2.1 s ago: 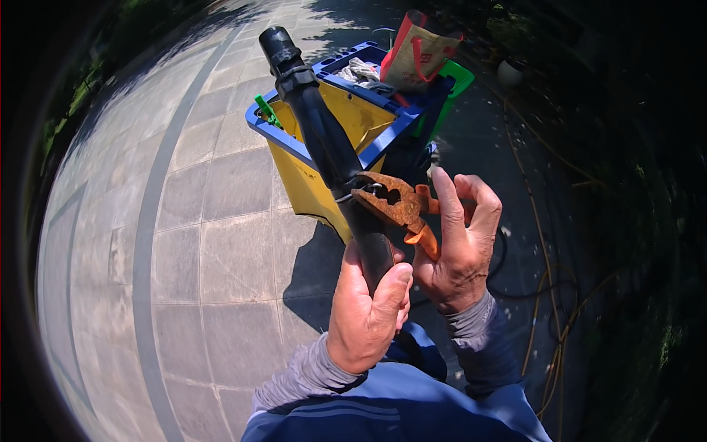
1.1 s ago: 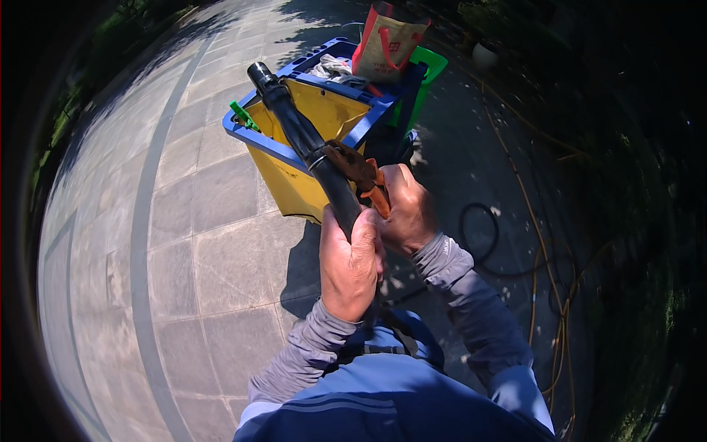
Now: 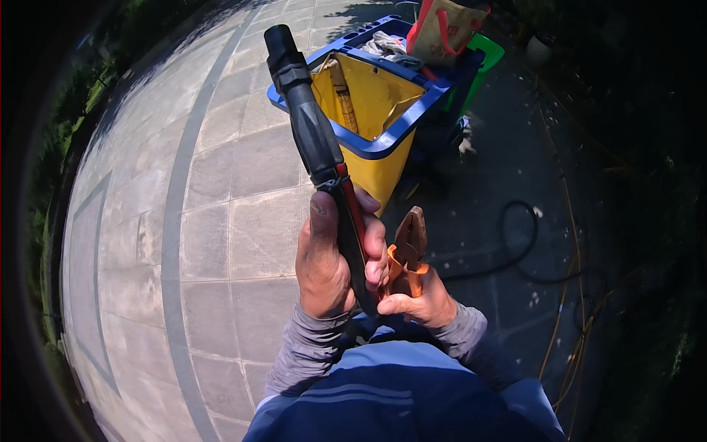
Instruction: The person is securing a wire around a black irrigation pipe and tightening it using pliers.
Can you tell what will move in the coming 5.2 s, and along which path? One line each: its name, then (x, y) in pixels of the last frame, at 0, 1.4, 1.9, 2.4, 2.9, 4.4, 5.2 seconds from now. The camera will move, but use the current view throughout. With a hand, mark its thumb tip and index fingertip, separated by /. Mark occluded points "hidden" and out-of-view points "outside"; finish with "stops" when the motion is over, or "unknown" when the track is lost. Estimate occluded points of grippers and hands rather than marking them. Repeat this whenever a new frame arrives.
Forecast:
black hose with red stripe and nozzle: (324, 157) (228, 212) (237, 204) (238, 198) (267, 170) (280, 157) (293, 153)
rusty orange-handled pliers: (409, 252) (323, 276) (327, 268) (332, 263) (343, 238) (358, 176) (353, 171)
twisted metal wire loop: (329, 182) (237, 233) (246, 224) (247, 218) (273, 184) (288, 178) (301, 170)
left hand: (303, 199)/(368, 201) (213, 250)/(216, 228) (241, 238)/(228, 218) (236, 235)/(228, 213) (293, 255)/(345, 208) (312, 220)/(348, 213) (316, 224)/(358, 215)
right hand: (378, 302)/(372, 266) (315, 326)/(318, 287) (320, 320)/(325, 286) (319, 318)/(330, 283) (329, 299)/(324, 256) (393, 181)/(379, 130) (403, 182)/(391, 135)

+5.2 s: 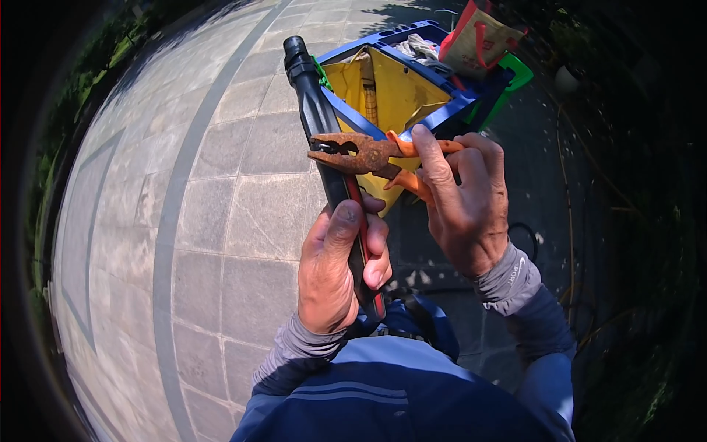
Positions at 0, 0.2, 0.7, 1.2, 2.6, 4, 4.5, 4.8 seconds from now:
black hose with red stripe and nozzle: (324, 128) (326, 129) (312, 131) (315, 140) (321, 170) (308, 163) (303, 165) (302, 163)
rusty orange-handled pliers: (378, 158) (380, 158) (364, 158) (370, 166) (398, 210) (367, 236) (362, 234) (363, 230)
twisted metal wire loop: (328, 146) (329, 147) (315, 145) (321, 156) (325, 190) (311, 180) stops
left hand: (334, 201)/(376, 202) (332, 200)/(375, 202) (320, 197)/(365, 197) (321, 197)/(368, 195) (292, 190)/(361, 192) (285, 186)/(293, 173) (297, 188)/(291, 172) (302, 184)/(291, 165)
right hand: (424, 179)/(423, 128) (424, 182)/(421, 131) (403, 171)/(405, 137) (418, 172)/(423, 151) (384, 240)/(371, 241) (341, 288)/(346, 248) (339, 285)/(344, 255) (337, 283)/(344, 254)

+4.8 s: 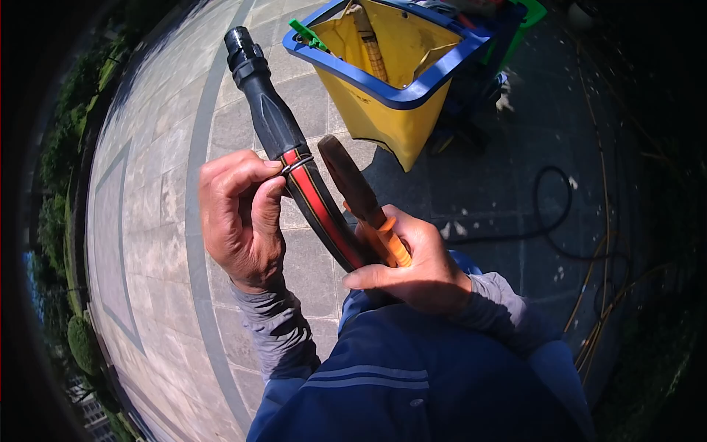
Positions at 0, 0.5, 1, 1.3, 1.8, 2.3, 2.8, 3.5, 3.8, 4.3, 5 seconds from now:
black hose with red stripe and nozzle: (287, 147) (261, 129) (245, 135) (223, 179) (225, 197) (281, 185) (322, 190) (329, 203) (330, 211) (326, 212) (327, 225)
rusty orange-handled pliers: (372, 212) (389, 142) (354, 132) (329, 187) (320, 298) (312, 266) (357, 257) (355, 263) (360, 265) (345, 256) (339, 259)
twisted metal wire loop: (294, 167) (269, 138) (253, 139) (233, 188) (235, 218) (281, 215) (323, 218) (320, 224) (325, 228) (320, 228) (321, 241)
left hand: (285, 176)/(267, 158) (314, 211)/(362, 154) (289, 191)/(339, 162) (247, 234)/(298, 217) (232, 282)/(293, 264) (270, 264)/(313, 241) (309, 256)/(329, 254) (307, 264)/(332, 272) (308, 266)/(335, 271) (324, 285)/(331, 265) (341, 255)/(367, 269)
right hand: (349, 280)/(354, 241) (375, 233)/(348, 179) (345, 210)/(336, 200) (318, 249)/(318, 230) (328, 339)/(322, 318) (332, 314)/(328, 310) (365, 294)/(366, 298) (363, 302)/(358, 298) (365, 314)/(371, 308) (350, 307)/(359, 302) (358, 299)/(366, 303)

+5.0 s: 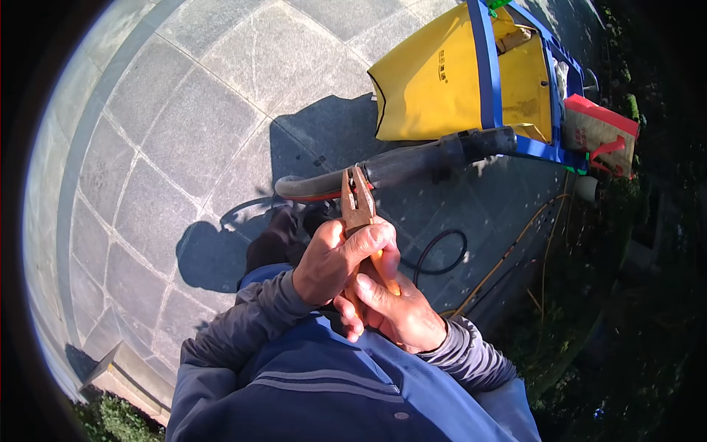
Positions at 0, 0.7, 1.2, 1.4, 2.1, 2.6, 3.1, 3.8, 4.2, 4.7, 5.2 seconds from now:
black hose with red stripe and nozzle: (380, 172) (391, 198) (415, 195) (440, 200) (458, 204) (481, 232) (459, 189) (407, 131) (404, 131) (413, 155) (408, 187)
rusty orange-handled pliers: (359, 218) (370, 249) (386, 245) (410, 257) (400, 284) (411, 245) (419, 231) (412, 206) (400, 202) (412, 210) (435, 269)
twisted metal wire loop: (353, 179) (366, 201) (388, 197) (416, 202) (430, 213) (451, 238) (452, 217) (398, 156) (395, 156) (394, 171) (387, 199)
left hand: (384, 228)/(384, 256) (412, 289)/(399, 300) (426, 283)/(415, 295) (374, 258)/(361, 234) (405, 224)/(421, 195) (440, 235)/(440, 222) (436, 216)/(439, 197) (378, 159)/(387, 143) (379, 164)/(381, 147) (387, 216)/(383, 164) (375, 218)/(375, 178)
right hand: (358, 283)/(341, 278) (351, 327)/(358, 329) (359, 319)/(361, 314) (380, 324)/(377, 309) (393, 322)/(385, 287) (379, 260)/(398, 212) (371, 258)/(380, 206) (395, 241)/(377, 236) (367, 236)/(366, 233) (360, 243)/(365, 230) (421, 300)/(402, 282)

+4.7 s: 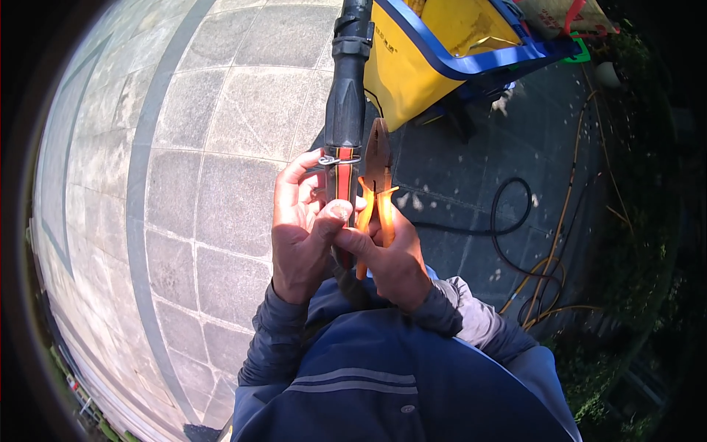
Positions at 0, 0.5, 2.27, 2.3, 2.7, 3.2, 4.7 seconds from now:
black hose with red stripe and nozzle: (344, 139) (356, 167) (390, 213) (390, 213) (386, 216) (387, 212) (348, 160)
rusty orange-handled pliers: (378, 183) (438, 227) (403, 253) (402, 254) (393, 258) (396, 255) (364, 199)
twisted metal wire loop: (336, 161) (344, 187) (363, 222) (363, 223) (356, 226) (357, 221) (321, 188)
left hand: (340, 200)/(326, 161) (332, 207)/(334, 174) (349, 237)/(364, 204) (350, 237)/(365, 204) (368, 242)/(368, 212) (369, 236)/(366, 209) (298, 190)/(314, 182)
right hand: (338, 233)/(349, 219) (431, 263)/(417, 252) (426, 288)/(410, 302) (424, 292)/(411, 307) (412, 307)/(420, 313) (411, 305)/(412, 305) (321, 225)/(329, 195)

